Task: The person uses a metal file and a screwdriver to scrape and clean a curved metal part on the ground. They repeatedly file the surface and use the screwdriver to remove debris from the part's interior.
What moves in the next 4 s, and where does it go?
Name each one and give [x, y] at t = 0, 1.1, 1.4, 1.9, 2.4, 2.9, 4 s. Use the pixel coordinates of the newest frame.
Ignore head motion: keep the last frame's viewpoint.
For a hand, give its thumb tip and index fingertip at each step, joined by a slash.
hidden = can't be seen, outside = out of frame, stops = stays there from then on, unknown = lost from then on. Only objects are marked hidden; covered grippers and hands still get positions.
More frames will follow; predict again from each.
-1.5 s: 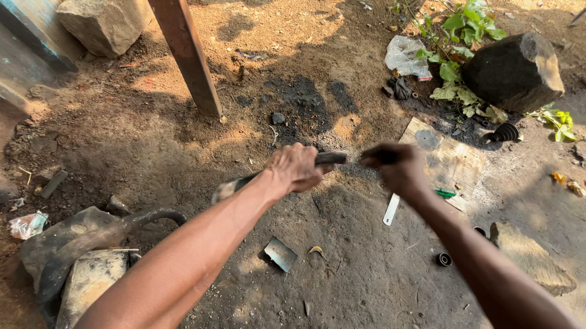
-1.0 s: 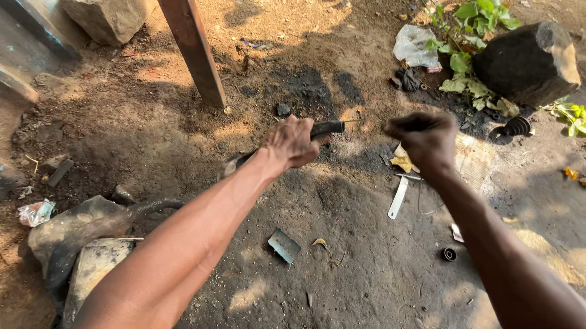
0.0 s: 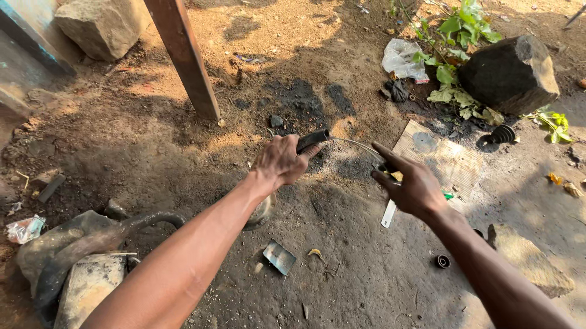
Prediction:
curved metal pipe with round flange: [286, 160] [267, 175] [273, 175] [277, 175] [280, 173] [281, 173] [269, 168]
long thin metal wire: [375, 154] [370, 160] [385, 149] [358, 167] [368, 149] [385, 143] [373, 143]
left hand: [299, 156]/[295, 158] [299, 173]/[293, 173] [303, 174]/[297, 171] [307, 172]/[300, 168] [308, 167]/[301, 168] [306, 169]/[298, 168] [302, 165]/[292, 166]
right hand: [371, 180]/[376, 144] [366, 167]/[366, 170] [384, 154]/[383, 156] [369, 170]/[366, 166] [367, 155]/[364, 151] [382, 150]/[380, 145] [367, 154]/[364, 148]

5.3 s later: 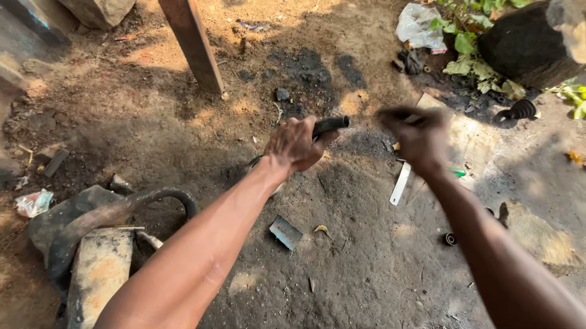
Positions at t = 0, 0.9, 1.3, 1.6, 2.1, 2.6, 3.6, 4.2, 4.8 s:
curved metal pipe with round flange: [293, 142] [288, 144] [288, 145] [292, 145] [292, 145] [291, 147] [287, 150] [271, 156] [269, 144]
long thin metal wire: hidden [365, 127] [363, 127] [361, 127] [360, 128] [359, 131] [381, 141] [373, 170] [395, 159]
left hand: [334, 131]/[316, 137] [330, 135]/[311, 139] [328, 137]/[313, 141] [329, 138]/[311, 142] [334, 136]/[313, 139] [333, 140]/[313, 145] [331, 146]/[313, 148] [301, 161]/[305, 164] [298, 152]/[301, 156]
right hand: [384, 113]/[384, 107] [385, 121]/[382, 115] [368, 126]/[367, 120] [374, 125]/[372, 118] [373, 126]/[373, 118] [373, 130]/[372, 124] [389, 146]/[387, 140] [387, 174]/[377, 173] [392, 168]/[392, 166]

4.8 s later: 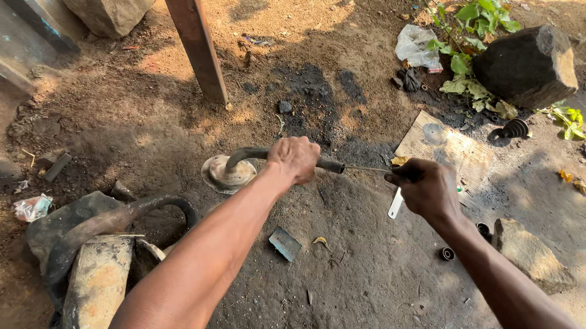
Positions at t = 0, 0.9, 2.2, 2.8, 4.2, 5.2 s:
curved metal pipe with round flange: [266, 154] [277, 159] [265, 158] [267, 159] [232, 203] [243, 197]
long thin metal wire: [388, 170] [391, 174] [390, 162] [376, 157] [440, 207] [403, 230]
left hand: [295, 161]/[297, 165] [306, 165]/[312, 167] [297, 161]/[300, 164] [298, 158]/[302, 162] [232, 179]/[218, 183] [278, 227]/[272, 203]
right hand: [386, 179]/[385, 177] [386, 179]/[394, 184] [388, 165]/[386, 172] [385, 162]/[385, 170] [366, 228]/[357, 202] [333, 207]/[317, 200]

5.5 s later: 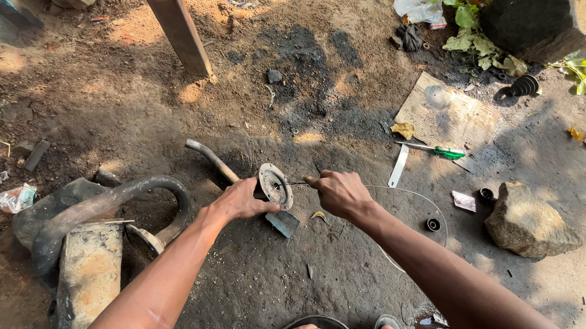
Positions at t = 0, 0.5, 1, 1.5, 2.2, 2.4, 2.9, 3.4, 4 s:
long thin metal wire: [419, 195] [416, 176] [388, 158] [409, 148] [397, 195] [398, 203] [383, 164] [380, 181] [374, 207]
left hand: [277, 210]/[266, 188] [275, 218]/[259, 200] [275, 213]/[264, 196] [275, 216]/[250, 208] [274, 218]/[251, 212] [274, 218]/[255, 212] [272, 219]/[253, 210] [274, 219]/[248, 206] [269, 216]/[256, 208]
right hand: [325, 179]/[305, 177] [316, 186]/[295, 185] [292, 172]/[289, 183] [302, 192]/[304, 200] [298, 191]/[283, 185] [299, 194]/[282, 187] [282, 184]/[273, 187] [282, 191]/[278, 188] [275, 186]/[276, 186]

